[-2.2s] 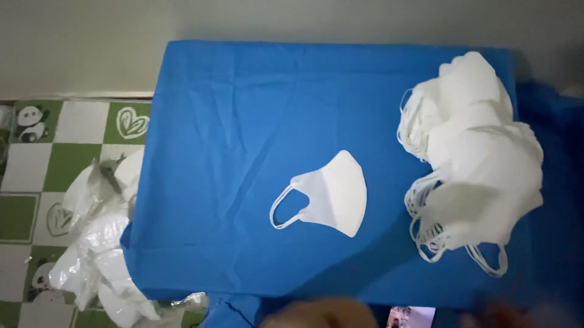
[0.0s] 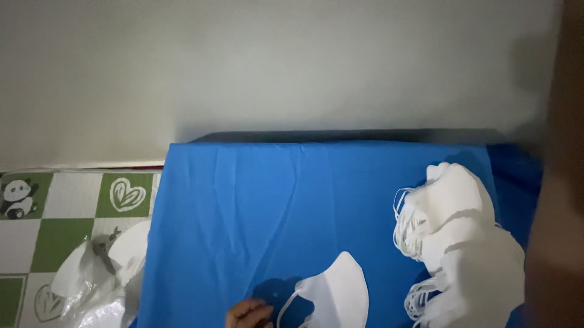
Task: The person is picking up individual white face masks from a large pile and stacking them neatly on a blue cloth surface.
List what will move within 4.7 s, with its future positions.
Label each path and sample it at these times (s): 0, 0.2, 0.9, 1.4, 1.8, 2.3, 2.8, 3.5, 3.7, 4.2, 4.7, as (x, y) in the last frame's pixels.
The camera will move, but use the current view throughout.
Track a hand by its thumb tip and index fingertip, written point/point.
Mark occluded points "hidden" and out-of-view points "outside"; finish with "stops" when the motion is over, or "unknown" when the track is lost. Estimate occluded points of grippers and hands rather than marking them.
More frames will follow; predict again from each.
white face mask: (479, 296) (479, 296) (479, 296) (479, 296) (464, 298) (466, 299) outside (344, 303) (334, 301) (326, 295) (328, 296)
left hand: (270, 317)/(271, 309) (267, 311)/(269, 311) (273, 318)/(276, 306) (268, 323)/(269, 306) (268, 326)/(272, 310) (266, 325)/(271, 310) outside (288, 311)/(290, 289) (281, 306)/(282, 286) (279, 311)/(275, 294) (275, 306)/(273, 297)

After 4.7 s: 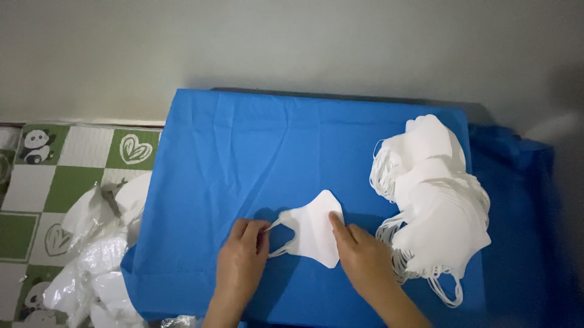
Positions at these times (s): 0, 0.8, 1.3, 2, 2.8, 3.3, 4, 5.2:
white face mask: (445, 231) (442, 223) (438, 230) (363, 302) (329, 239) (316, 228) (317, 229) (321, 226)
white face mask: hidden hidden hidden (447, 230) (447, 230) (447, 230) (447, 230) (391, 275)
left hand: (267, 234)/(266, 226) (334, 300)/(335, 294) (332, 300)/(335, 293) (350, 320)/(341, 260) (270, 245)/(274, 227) (270, 231)/(269, 213) (269, 241)/(268, 227) (343, 311)/(328, 247)
right hand: (340, 236)/(334, 213) (426, 241)/(465, 215) (418, 234)/(463, 215) (390, 305)/(373, 290) (354, 250)/(363, 208) (338, 236)/(340, 208) (346, 254)/(347, 221) (425, 286)/(408, 270)

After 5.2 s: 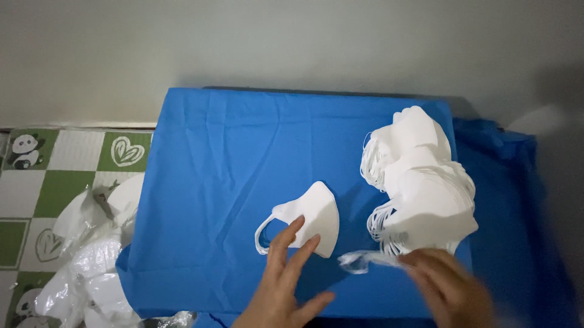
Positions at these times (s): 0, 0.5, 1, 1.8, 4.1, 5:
white face mask: (381, 261) (326, 246) (307, 223) stops
left hand: (336, 295)/(320, 233) (279, 256)/(282, 246) (258, 235)/(260, 222) (262, 230)/(261, 212) unknown
right hand: (414, 269)/(398, 256) (353, 248)/(354, 217) (329, 226)/(329, 195) (329, 221)/(330, 198) (428, 223)/(461, 218) (438, 216)/(459, 205)

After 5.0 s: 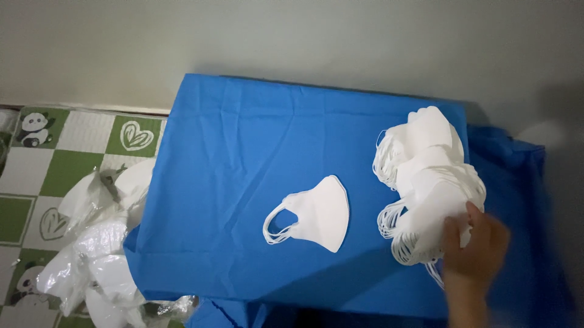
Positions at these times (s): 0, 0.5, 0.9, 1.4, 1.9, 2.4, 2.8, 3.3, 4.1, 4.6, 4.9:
white face mask: (436, 214) (435, 212) (433, 211) (405, 284) (335, 217) (320, 208) (319, 206) (319, 206) (329, 205) stops
white face mask: hidden hidden hidden (440, 210) (440, 210) (440, 210) (440, 210) (440, 210) (440, 210) (433, 208) (433, 221)
right hand: (449, 217)/(470, 207) (447, 217)/(470, 207) (453, 221)/(467, 218) (444, 293)/(425, 273) (361, 231)/(369, 200) (345, 221)/(344, 197) (341, 222)/(341, 199) (339, 222)/(337, 203) (443, 216)/(458, 199) (435, 217)/(453, 200) (440, 221)/(463, 204)

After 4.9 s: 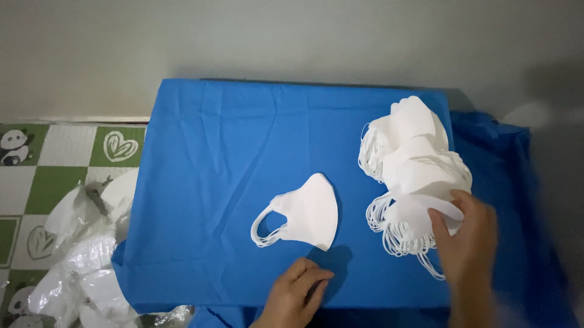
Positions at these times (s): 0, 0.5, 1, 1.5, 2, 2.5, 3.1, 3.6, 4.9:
white face mask: (423, 211) (366, 275) (320, 218) (308, 211) (308, 211) (310, 212) (310, 212) (310, 212) hidden
white face mask: hidden (432, 200) (432, 200) (432, 200) (432, 200) (432, 200) (425, 198) (419, 207) (308, 213)
left hand: (329, 283)/(335, 273) (338, 285)/(337, 243) (266, 230)/(269, 214) (263, 217)/(264, 203) (264, 223)/(264, 211) (309, 279)/(312, 257) (332, 288)/(337, 278) (333, 288)/(338, 279) (263, 219)/(266, 204)
right hand: (431, 211)/(452, 192) (403, 270)/(389, 258) (347, 222)/(355, 185) (331, 215)/(331, 189) (331, 213)/(328, 193) (444, 204)/(463, 188) (435, 202)/(452, 184) (435, 212)/(449, 200) (331, 218)/(331, 189)

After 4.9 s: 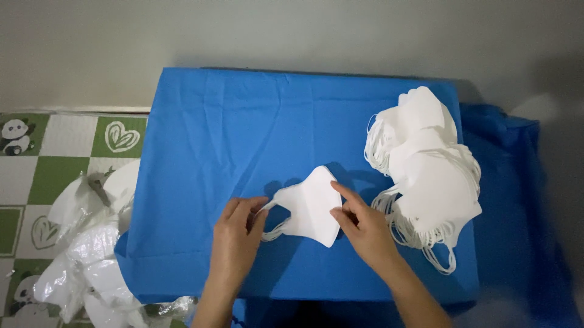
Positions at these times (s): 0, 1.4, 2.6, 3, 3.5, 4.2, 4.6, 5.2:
white face mask: (438, 194) (433, 191) (425, 214) (346, 285) (327, 251) (316, 212) (311, 206) (310, 205)
left hand: (264, 213)/(267, 198) (337, 283)/(343, 271) (333, 283)/(341, 274) (339, 285)/(344, 273) (284, 249)/(287, 238) (263, 221)/(267, 205) (263, 217)/(266, 199) (264, 217)/(265, 199)
right hand: (333, 212)/(334, 183) (426, 204)/(456, 181) (424, 228)/(440, 209) (358, 283)/(361, 268) (357, 250)/(354, 247) (341, 217)/(345, 183) (337, 210)/(335, 183) (336, 211)/(329, 191)

